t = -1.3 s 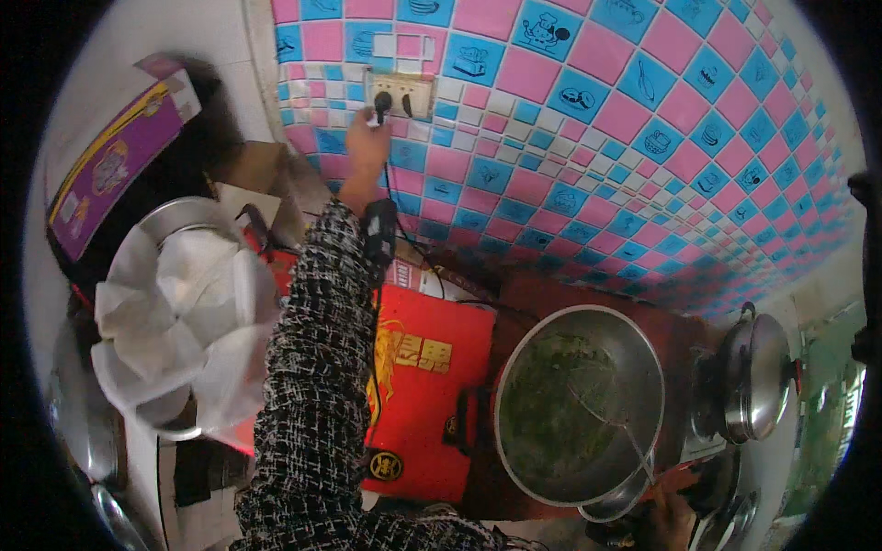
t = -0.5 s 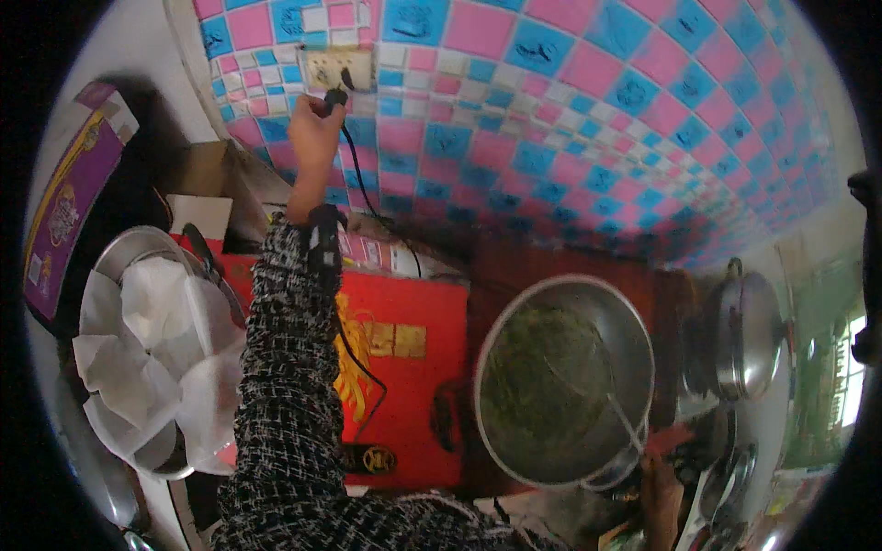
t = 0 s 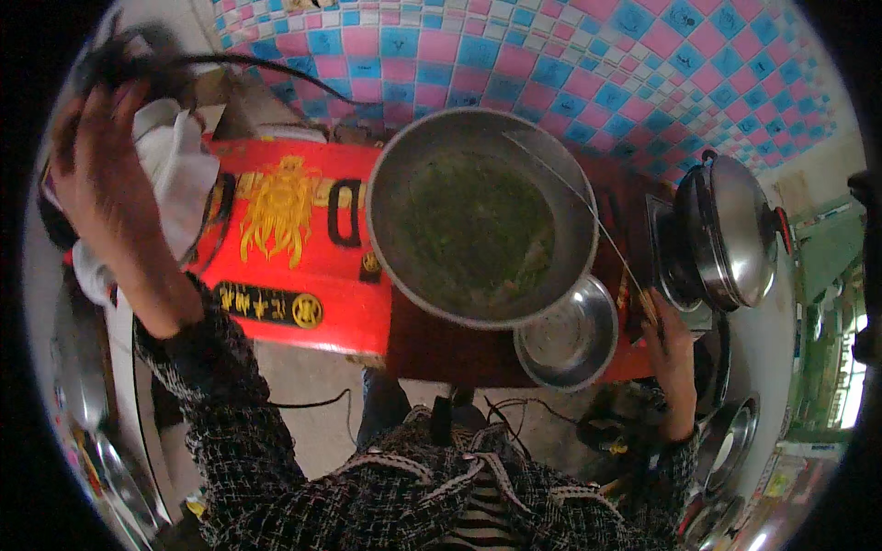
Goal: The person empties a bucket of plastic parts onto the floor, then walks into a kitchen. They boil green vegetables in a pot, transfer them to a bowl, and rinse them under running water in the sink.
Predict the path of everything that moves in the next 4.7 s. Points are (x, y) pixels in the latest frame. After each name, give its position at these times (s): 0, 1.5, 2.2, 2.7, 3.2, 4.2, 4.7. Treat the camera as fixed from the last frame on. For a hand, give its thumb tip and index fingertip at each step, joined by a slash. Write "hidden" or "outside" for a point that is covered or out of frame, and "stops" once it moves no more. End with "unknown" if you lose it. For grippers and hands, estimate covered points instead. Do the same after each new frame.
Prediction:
black power plug with cord: (117, 66) (333, 407) stops
wire skimmer with wooden handle: (590, 209) (509, 257) (525, 260) (620, 221) (619, 198) (527, 254) (521, 275)
small steel bowl: (565, 332) (566, 361) (353, 460) (376, 343) (410, 312) (292, 375) (387, 316)
chopped green vegetables: (475, 227) (445, 239) (443, 206) (520, 133) (384, 222) (296, 273) (367, 224)
left hand: (117, 111)/(111, 94) (518, 363)/(514, 346) (292, 468)/(281, 446) (301, 351)/(293, 333) (321, 322)/(316, 318) (241, 398)/(235, 391) (293, 337)/(285, 334)
right hand: (648, 323)/(657, 290) (601, 298)/(596, 302) (614, 322)/(599, 323) (691, 350)/(673, 326) (682, 338)/(688, 305) (618, 327)/(601, 322) (660, 368)/(668, 333)

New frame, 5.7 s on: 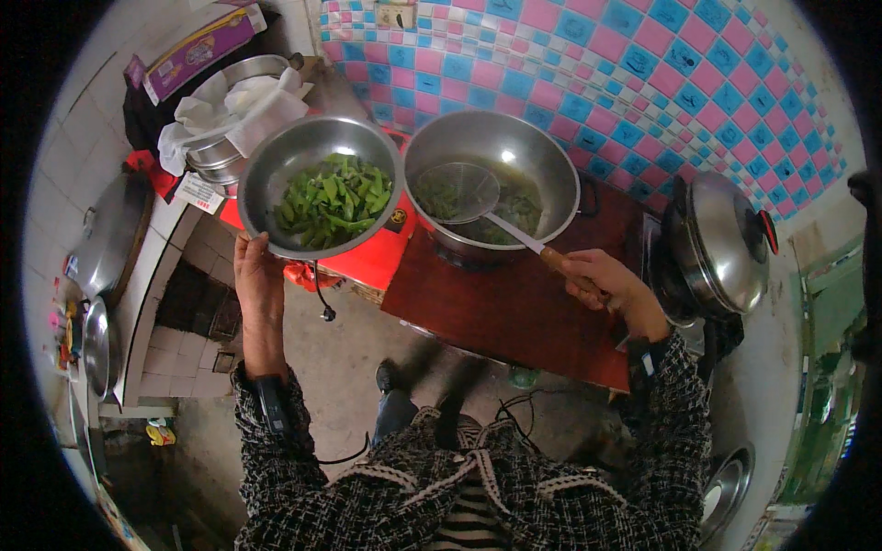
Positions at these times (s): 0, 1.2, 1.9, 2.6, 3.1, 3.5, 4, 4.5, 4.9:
wire skimmer with wooden handle: (488, 215) (569, 186) (502, 180) (561, 154) (492, 208) (526, 146) (559, 126) (518, 195) (520, 173)
small steel bowl: (321, 186) (356, 183) (331, 192) (372, 183) stops
chopped green vegetables: (332, 201) (365, 200) (341, 208) (378, 198) stops
left hand: (262, 236)/(259, 232) (295, 222)/(292, 220) (273, 237)/(269, 231) (309, 218)/(303, 220) (311, 213)/(304, 217) (308, 209)/(302, 215) (310, 210)/(307, 204) (308, 213)/(304, 210) (308, 214)/(304, 214)
right hand: (565, 262)/(564, 274) (602, 239)/(604, 221) (591, 262)/(581, 259) (624, 252)/(628, 224) (563, 256)/(560, 260) (603, 240)/(596, 233) (639, 249)/(642, 221) (576, 250)/(574, 254) (596, 238)/(589, 237)

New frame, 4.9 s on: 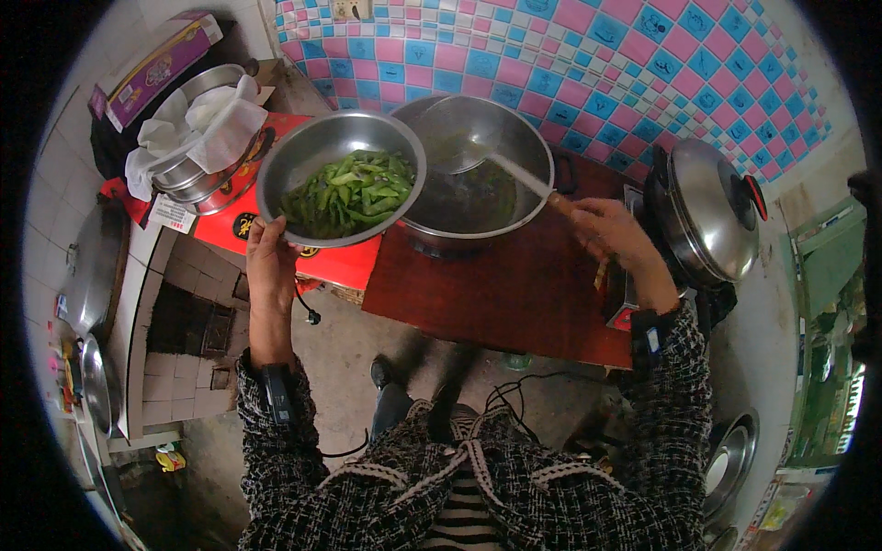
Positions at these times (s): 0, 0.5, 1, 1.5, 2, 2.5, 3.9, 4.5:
wire skimmer with wooden handle: (491, 154) (499, 179) (471, 179) (530, 163) (470, 185) (545, 152) (425, 139) (180, 296)
small steel bowl: (342, 178) (341, 177) (342, 178) (345, 178) (346, 179) (331, 176) (306, 237) (187, 354)
chopped green vegetables: (349, 193) (348, 193) (348, 193) (352, 193) (353, 193) (338, 190) (316, 249) (200, 352)
left hand: (279, 220)/(275, 221) (279, 217)/(274, 221) (278, 216)/(275, 221) (279, 216)/(276, 218) (280, 216)/(277, 217) (264, 215)/(263, 211) (261, 291)/(256, 299) (189, 392)/(189, 398)
right hand: (575, 214)/(568, 214) (570, 228)/(568, 232) (560, 230)/(552, 235) (583, 221)/(584, 210) (564, 233)/(554, 234) (638, 207)/(629, 183) (603, 249)/(593, 200) (343, 325)/(313, 280)

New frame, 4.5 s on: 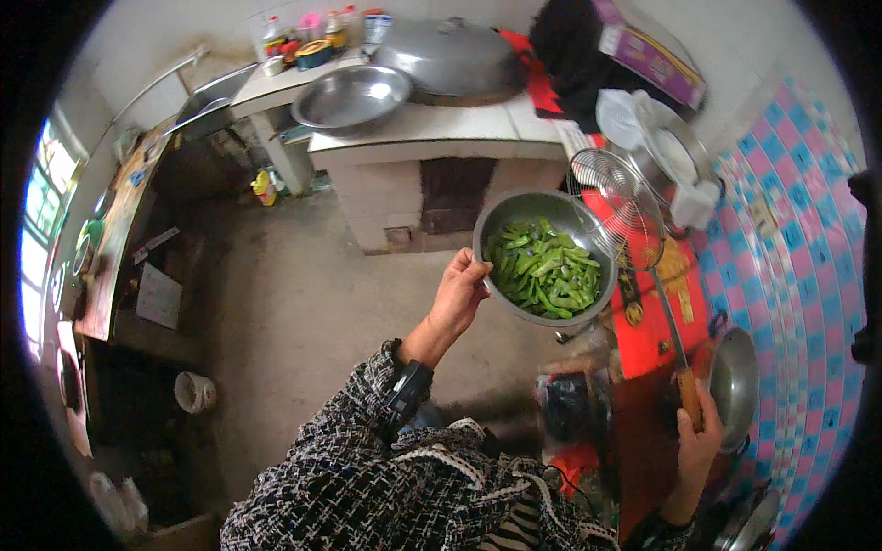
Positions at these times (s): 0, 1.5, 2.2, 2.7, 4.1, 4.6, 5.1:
wire skimmer with wooden handle: (650, 269) (431, 85) (386, 126) (406, 125) (275, 106) (253, 80) (253, 80)
small steel bowl: (546, 258) (343, 26) (288, 65) (260, 107) (195, 127) (151, 178) (133, 213)
large steel basin: (350, 96) (350, 96) (356, 105) (369, 114) (260, 109) (242, 83) (242, 83)
chopped green vegetables: (544, 267) (360, 89) (351, 105) (356, 114) (252, 106) (242, 90) (242, 90)
white plastic tap handle: hidden hidden hidden hidden (245, 44) (245, 44) (260, 32)
left hand: (491, 264)/(484, 264) (316, 72)/(317, 69) (249, 118)/(248, 116) (247, 171)/(243, 169) (195, 184)/(190, 189) (155, 225)/(151, 231) (135, 253)/(128, 261)
right hand: (686, 414)/(702, 381) (477, 141)/(480, 132) (419, 132)/(414, 144) (444, 143)/(441, 149) (299, 111)/(298, 115) (291, 54)/(295, 48) (274, 29)/(276, 25)

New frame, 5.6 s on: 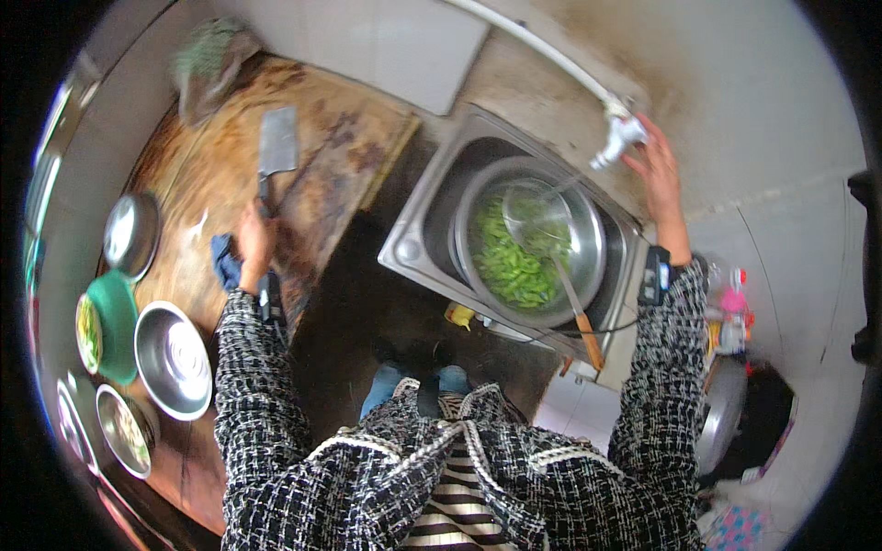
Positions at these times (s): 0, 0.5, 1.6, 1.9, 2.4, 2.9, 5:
wire skimmer with wooden handle: (553, 256) (553, 256) (553, 256) (553, 256) (553, 256) (553, 256) (581, 316)
cleaver with dark handle: (276, 152) (328, 145) (441, 174) (274, 184) (216, 237) (225, 186) (225, 186)
blue striped cloth: (227, 262) (227, 262) (227, 262) (227, 262) (227, 262) (259, 291) (317, 344)
white plastic tap handle: (633, 131) (617, 126) (588, 131) (595, 139) (623, 157) (664, 155) (664, 155)
left hand: (271, 221)/(255, 204) (316, 238)/(311, 232) (425, 258)/(417, 251) (304, 252)/(300, 258) (230, 263)/(235, 271) (274, 282)/(250, 256) (357, 345)/(355, 323)
right hand: (650, 133)/(635, 115) (632, 123)/(612, 104) (603, 127)/(592, 103) (615, 140)/(602, 116) (640, 158)/(627, 136) (618, 290)/(620, 278) (583, 380)/(592, 358)

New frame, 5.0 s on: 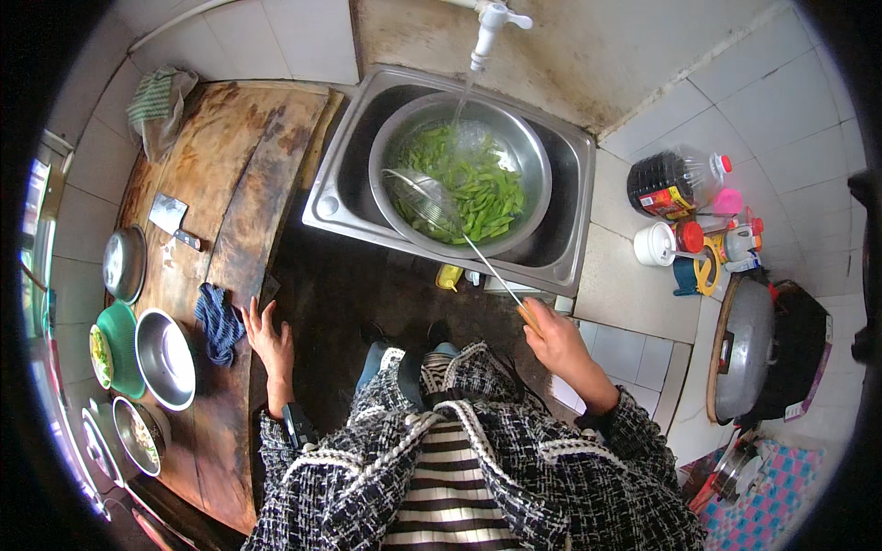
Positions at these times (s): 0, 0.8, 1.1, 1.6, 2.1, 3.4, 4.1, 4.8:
wire skimmer with wooden handle: (462, 234) (534, 188) (492, 201) (517, 218) (570, 173) (567, 164) (504, 201) (572, 166)
right hand: (526, 327)/(529, 295) (545, 265)/(547, 243) (530, 292)/(532, 264) (557, 298)/(554, 274) (577, 248)/(579, 226) (579, 250)/(582, 223) (551, 292)/(552, 260) (580, 246)/(582, 219)

